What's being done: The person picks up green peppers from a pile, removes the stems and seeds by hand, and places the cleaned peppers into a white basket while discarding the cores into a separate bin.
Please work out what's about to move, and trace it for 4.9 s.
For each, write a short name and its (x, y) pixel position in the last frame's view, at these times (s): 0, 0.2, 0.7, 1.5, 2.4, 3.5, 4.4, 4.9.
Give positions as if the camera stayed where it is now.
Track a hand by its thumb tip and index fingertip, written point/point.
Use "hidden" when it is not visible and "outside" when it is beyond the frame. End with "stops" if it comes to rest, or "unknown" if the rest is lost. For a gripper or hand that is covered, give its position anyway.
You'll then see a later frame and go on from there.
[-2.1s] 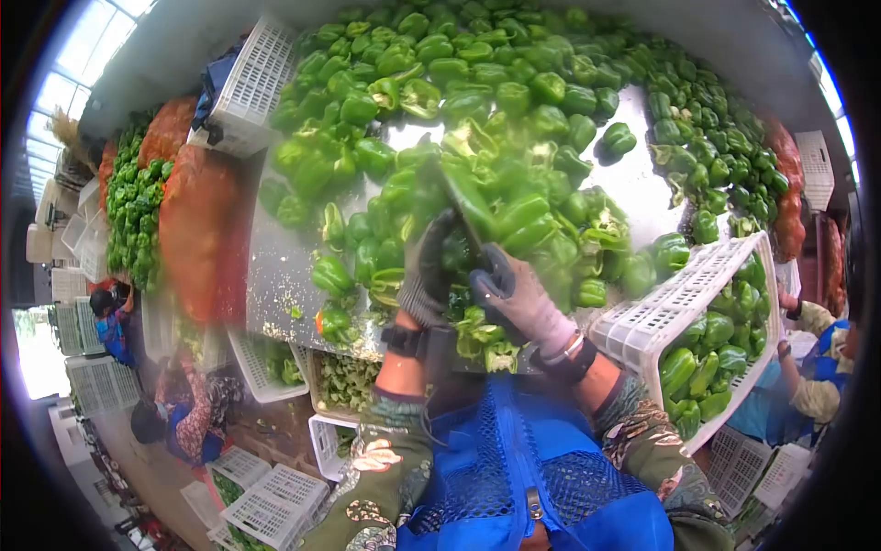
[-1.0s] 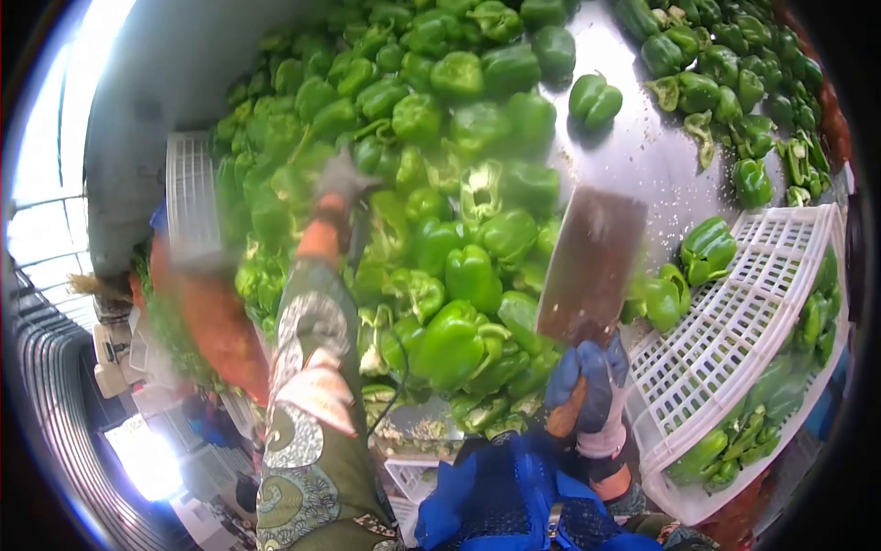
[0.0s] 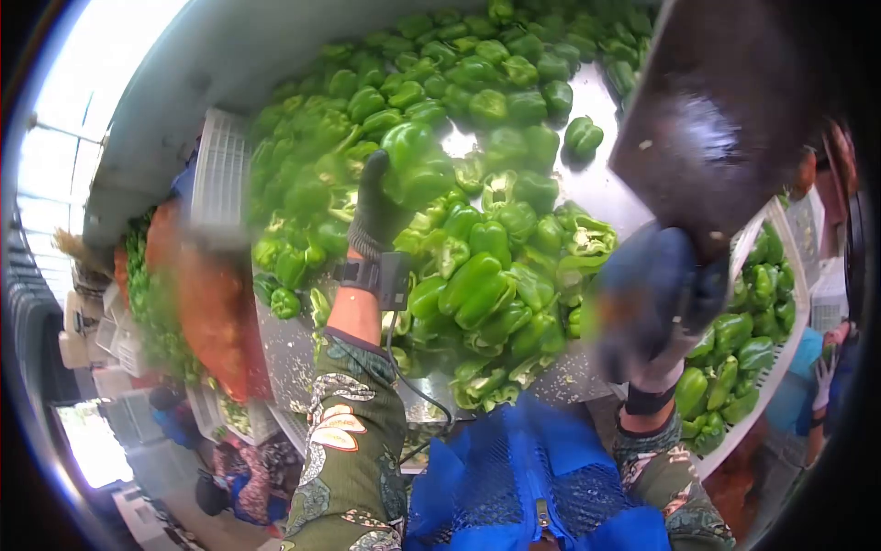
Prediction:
cleaver with wooden handle: (716, 138) (428, 200) (389, 262) (583, 261) (419, 263) (590, 272) (404, 302) (583, 319)
green bell pepper: (416, 163) (408, 199) (367, 290) hidden hidden hidden hidden hidden
green bell pepper: hidden hidden hidden hidden hidden (498, 135) (316, 262) hidden
left hand: (375, 154)/(416, 137) (357, 181)/(416, 165) (349, 270)/(352, 259) (512, 120)/(494, 83) (347, 275)/(381, 243) (504, 123)/(495, 113) (327, 262)/(317, 252) (576, 148)/(548, 116)
right hand: (642, 264)/(635, 241) (471, 281)/(474, 259) (408, 296)/(409, 311) (580, 299)/(571, 299) (450, 335)/(452, 311) (582, 319)/(573, 326) (433, 315)/(424, 333) (586, 366)/(573, 366)

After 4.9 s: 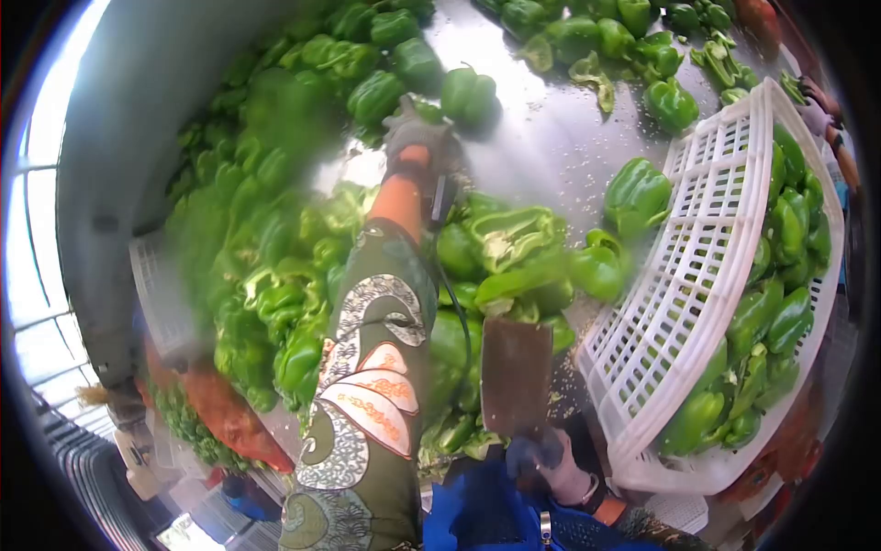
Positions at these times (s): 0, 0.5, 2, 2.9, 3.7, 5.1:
cleaver with wooden handle: (516, 379) (659, 488) (565, 331) (379, 436) (527, 332) (361, 412)
green bell pepper: (424, 117) (236, 336) hidden hidden hidden hidden
green bell pepper: (468, 96) (468, 96) (379, 174) hidden hidden hidden
green bell pepper: hidden hidden hidden (334, 130) (319, 194) hidden
left hand: (450, 123)/(400, 99) (222, 355)/(231, 305) (363, 202)/(388, 161) (286, 368)/(249, 336) (311, 206)/(326, 183) (263, 369)/(245, 357)
right hand: (522, 454)/(515, 440) (429, 539)/(414, 515) (524, 475)/(530, 432) (414, 485)/(412, 487) (525, 444)/(544, 406) (393, 470)/(387, 468)

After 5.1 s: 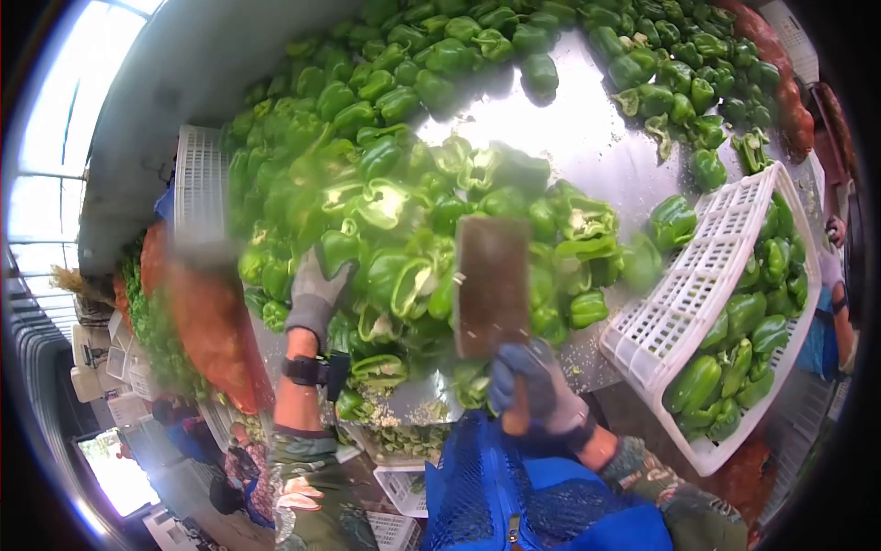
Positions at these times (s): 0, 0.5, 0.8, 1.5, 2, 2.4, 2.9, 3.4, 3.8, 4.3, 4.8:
cleaver with wooden handle: (493, 292) (561, 319) (561, 300) (404, 281) (537, 293) (552, 329) (647, 211) (421, 301) (522, 320) (541, 348) (594, 281)
green bell pepper: (399, 105) (427, 127) (441, 137) (356, 298) hidden hidden hidden hidden hidden hidden hidden
green bell pepper: (435, 91) (435, 91) (435, 91) (435, 91) (435, 91) (453, 69) (455, 98) (364, 317) (372, 221) hidden hidden
left hand: (347, 261)/(322, 249) (458, 82)/(416, 62) (452, 123)/(426, 111) (378, 295)/(361, 262) (388, 203)/(365, 168) (481, 77)/(450, 55) (448, 103)/(440, 72) (332, 313)/(350, 285) (367, 263)/(330, 224) (515, 60)/(496, 31) (489, 117)/(492, 128)
right hand: (505, 353)/(495, 354) (567, 362)/(562, 368) (565, 355)/(556, 350) (423, 373)/(426, 362) (541, 353)/(536, 361) (565, 370)/(560, 371) (618, 315)/(604, 319) (439, 363)/(445, 379) (532, 379)/(522, 379) (557, 394)/(550, 386) (605, 344)/(591, 334)

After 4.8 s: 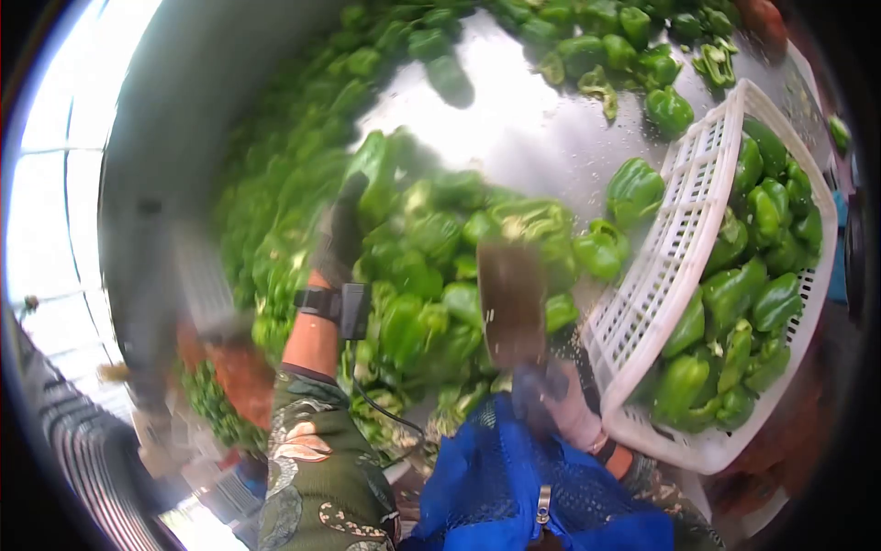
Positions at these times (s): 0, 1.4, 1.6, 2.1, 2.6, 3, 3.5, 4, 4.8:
cleaver with wooden handle: (512, 310) (284, 404) (264, 394) (329, 418) stops
green bell pepper: (339, 403) (339, 403) (339, 403) (339, 403) (313, 425) (442, 521) (503, 550) (395, 539) (410, 518)
left hand: (358, 181)/(378, 180) (325, 363)/(312, 351) (313, 465)/(308, 437) (345, 432)/(331, 431) (321, 432)/(305, 422) (486, 526)/(403, 529) (529, 548)/(475, 543) (386, 542)/(373, 515) (383, 516)/(339, 510)
right hand: (523, 381)/(515, 368) (321, 455)/(343, 469) (290, 455)/(296, 444) (386, 464)/(389, 452) (427, 471)/(428, 454) (461, 545)/(437, 514) outside outside (435, 534)/(399, 505)

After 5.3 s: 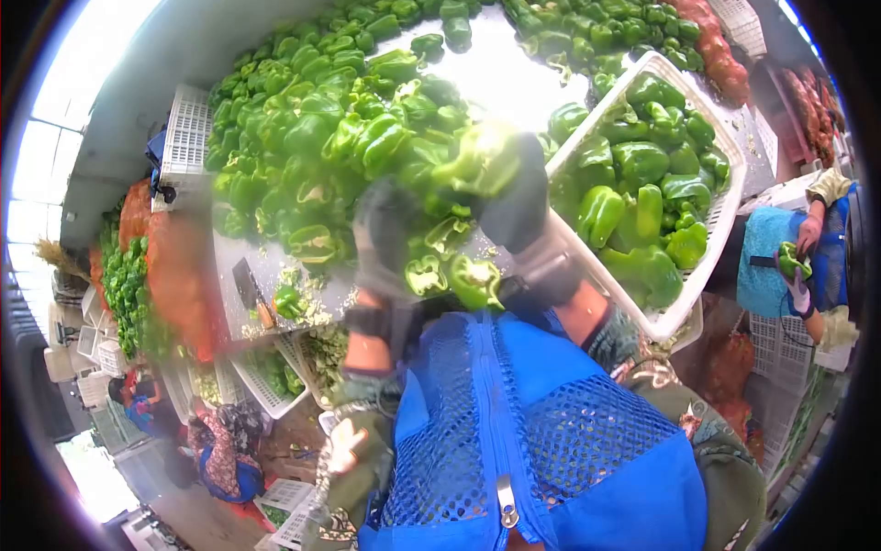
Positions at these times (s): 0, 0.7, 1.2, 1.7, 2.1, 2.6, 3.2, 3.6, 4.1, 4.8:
green bell pepper: (479, 160) (511, 166) (625, 147) (639, 104) (644, 107) hidden hidden hidden hidden hidden
split green bell pepper: hidden hidden (494, 233) (494, 233) (494, 233) (494, 233) (476, 207) (383, 232) (418, 216) (407, 181)
left hand: (381, 188)/(393, 178) (493, 176)/(492, 174) (331, 239)/(334, 236) (365, 365)/(349, 356) (390, 310)/(383, 294) (459, 250)/(450, 235) (479, 232)/(469, 186) (391, 275)/(364, 235) (435, 263)/(412, 240) (429, 233)/(412, 208)
right hand: (534, 134)/(482, 131) (501, 184)/(494, 146) (617, 154)/(617, 120) (634, 114)/(641, 87) (644, 119)/(646, 89) (657, 108)/(660, 88) (516, 227)/(484, 229) (377, 247)/(364, 209) (427, 242)/(422, 206) (430, 173)/(406, 180)

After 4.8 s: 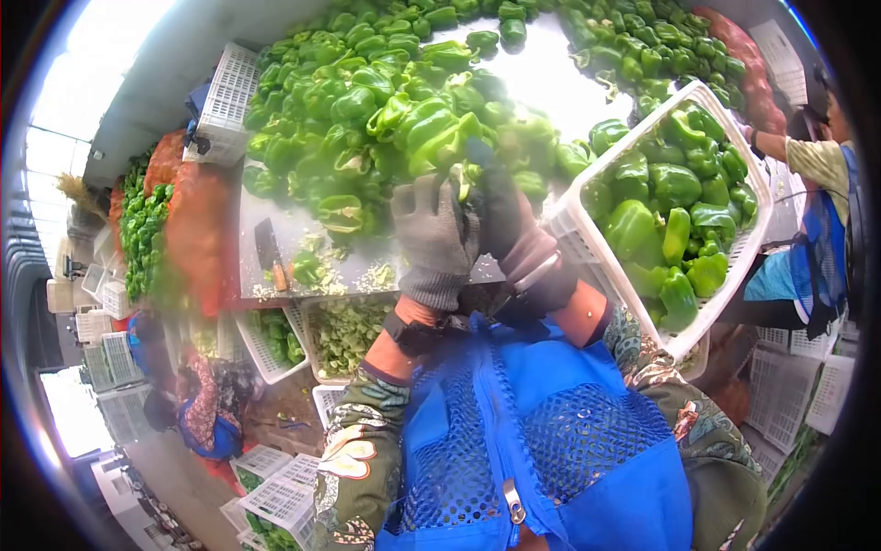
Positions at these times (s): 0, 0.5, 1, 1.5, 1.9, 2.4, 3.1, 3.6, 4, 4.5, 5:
split green bell pepper: (452, 154) (451, 153) (420, 144) (378, 193) (375, 150) (784, 201) hidden hidden hidden hidden hidden
green and orange pepper piece: (306, 267) (306, 267) (306, 267) (306, 267) (306, 267) (306, 267) (306, 267) (302, 257) (302, 263) (288, 260) (291, 257)
left hand: (467, 204)/(455, 177) (475, 177)/(462, 157) (446, 191)/(436, 180) (315, 330)/(300, 316) (340, 291)/(338, 278) (364, 280)/(366, 281) (378, 312)/(373, 309) (310, 257)/(286, 256) (310, 264)/(294, 274) (301, 275)/(274, 266) (299, 272)/(291, 269)
right hand: (478, 146)/(453, 149) (477, 145)/(444, 144) (432, 157)/(423, 143) (347, 200)/(349, 162) (354, 163)/(369, 120) (783, 199)/(795, 187) (755, 179)/(771, 161) (482, 189)/(486, 182) (298, 253)/(310, 245) (281, 238)/(276, 253) (275, 265)/(283, 244)

